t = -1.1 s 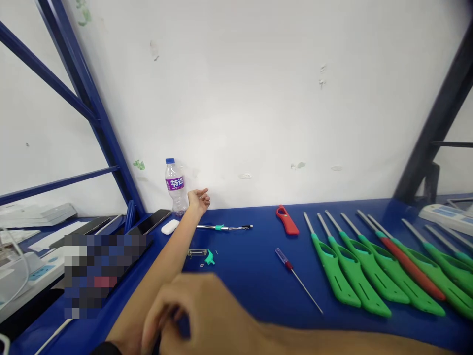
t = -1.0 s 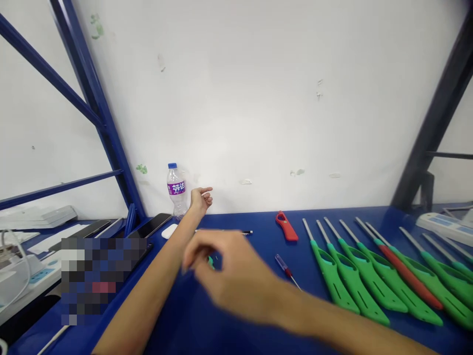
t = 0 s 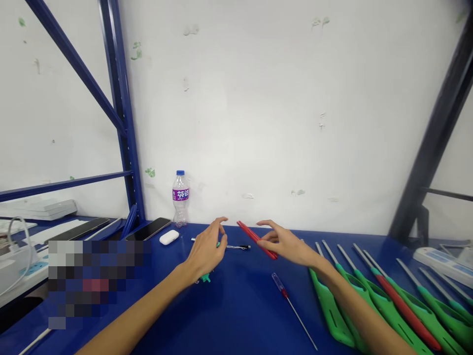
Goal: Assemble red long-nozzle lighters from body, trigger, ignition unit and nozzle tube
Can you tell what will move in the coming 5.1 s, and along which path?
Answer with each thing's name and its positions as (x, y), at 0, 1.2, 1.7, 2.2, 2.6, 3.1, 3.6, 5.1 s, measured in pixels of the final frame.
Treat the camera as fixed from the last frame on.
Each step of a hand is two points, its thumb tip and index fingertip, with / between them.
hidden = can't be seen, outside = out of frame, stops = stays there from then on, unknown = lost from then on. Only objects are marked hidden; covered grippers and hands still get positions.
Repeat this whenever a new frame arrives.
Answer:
red lighter body half: (257, 241) (243, 275) (251, 298) (251, 296) (253, 285) stops
red lighter body half: (258, 238) (266, 247) (258, 240) stops
metal nozzle tube with green collar and wired igniter: (220, 245) (220, 245) (224, 246) (218, 247) (221, 242) (235, 248) (230, 248) (219, 260)
left hand: (225, 234)/(228, 221) (231, 240)/(233, 239) (230, 252)/(237, 252) (220, 249)/(225, 248) (224, 244)/(230, 241) (236, 250)/(242, 245) (236, 251)/(238, 248) (224, 262)/(229, 265)
right hand: (259, 243)/(257, 226) (269, 250)/(267, 244) (256, 252)/(253, 256) (244, 282)/(249, 282) (255, 246)/(250, 244) (246, 250)/(242, 250) (249, 251)/(246, 254) (253, 265)/(250, 260)

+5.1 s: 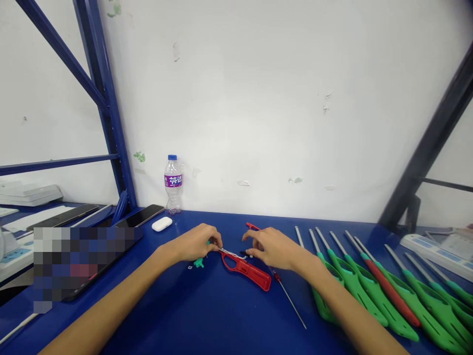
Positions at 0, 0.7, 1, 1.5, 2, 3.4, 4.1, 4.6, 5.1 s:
red lighter body half: (247, 270) (250, 264) (251, 260) (251, 263) (252, 263) (250, 257) stops
green plastic trigger: (199, 263) (199, 263) (199, 263) (199, 263) (199, 263) (199, 263) (199, 262) (205, 260) (232, 241)
left hand: (218, 248)/(222, 251) (220, 249)/(224, 252) (220, 249)/(222, 251) (220, 247)/(225, 251) (221, 247)/(224, 250) (212, 227)/(209, 233) (204, 266)/(205, 259) (205, 258)/(206, 257) (228, 233)/(233, 234)
right hand: (247, 252)/(244, 246) (251, 244)/(252, 247) (248, 241)/(244, 241) (250, 247)/(245, 246) (249, 267)/(249, 260) (252, 261)/(258, 260) (252, 262)/(256, 261) (250, 256)/(254, 258) (250, 255)/(253, 257)

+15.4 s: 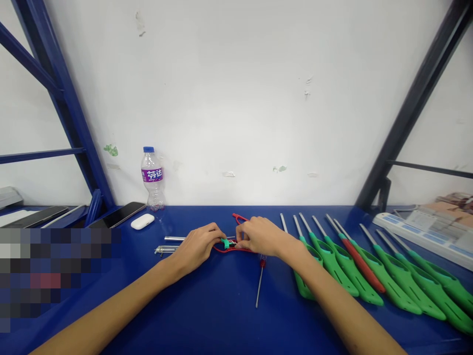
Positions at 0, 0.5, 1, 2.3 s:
left hand: (218, 237)/(227, 242) (226, 247)/(230, 244) stops

